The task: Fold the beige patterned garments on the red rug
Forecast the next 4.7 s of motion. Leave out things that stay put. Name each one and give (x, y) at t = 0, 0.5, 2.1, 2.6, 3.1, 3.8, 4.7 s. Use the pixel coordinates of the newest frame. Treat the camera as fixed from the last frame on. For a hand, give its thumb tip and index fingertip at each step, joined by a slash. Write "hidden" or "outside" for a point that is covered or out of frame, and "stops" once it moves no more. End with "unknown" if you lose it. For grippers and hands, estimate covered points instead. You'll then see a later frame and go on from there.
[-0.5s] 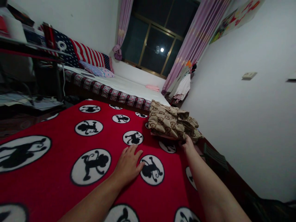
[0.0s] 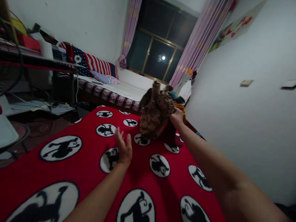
stack of folded clothes (beige patterned, teal, pink, yellow): (160, 113) (119, 135) (122, 136) (109, 133) (96, 123) (103, 129) (105, 129)
maroon garment: (171, 136) (160, 141) (160, 141) (152, 141) (139, 137) (163, 175) (144, 197)
left hand: (133, 138)/(125, 128) (124, 127)/(119, 117) (121, 130)/(112, 117) (98, 130)/(88, 118) (114, 116)/(115, 110) (119, 138)/(117, 121) (123, 165)/(122, 141)
right hand: (166, 115)/(168, 111) (129, 170)/(126, 153) (134, 158)/(147, 142) (123, 151)/(129, 138) (106, 140)/(111, 129) (168, 194)/(168, 190) (138, 165)/(139, 157)

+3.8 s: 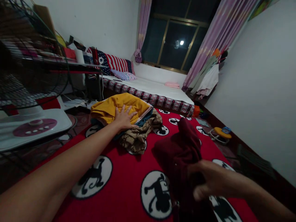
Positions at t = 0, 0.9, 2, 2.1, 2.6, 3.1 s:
stack of folded clothes (beige patterned, teal, pink, yellow): (126, 118) (128, 118) (119, 112) (118, 111) (120, 113) (119, 114)
maroon garment: (183, 162) (165, 178) (169, 174) (169, 174) (173, 186) (190, 180)
left hand: (139, 127)/(137, 112) (144, 150)/(142, 129) (132, 131)/(135, 123) (132, 131)/(135, 123) (137, 137)/(137, 125) (137, 141)/(138, 131)
right hand: (188, 179)/(189, 176) (158, 151)/(158, 144) unknown

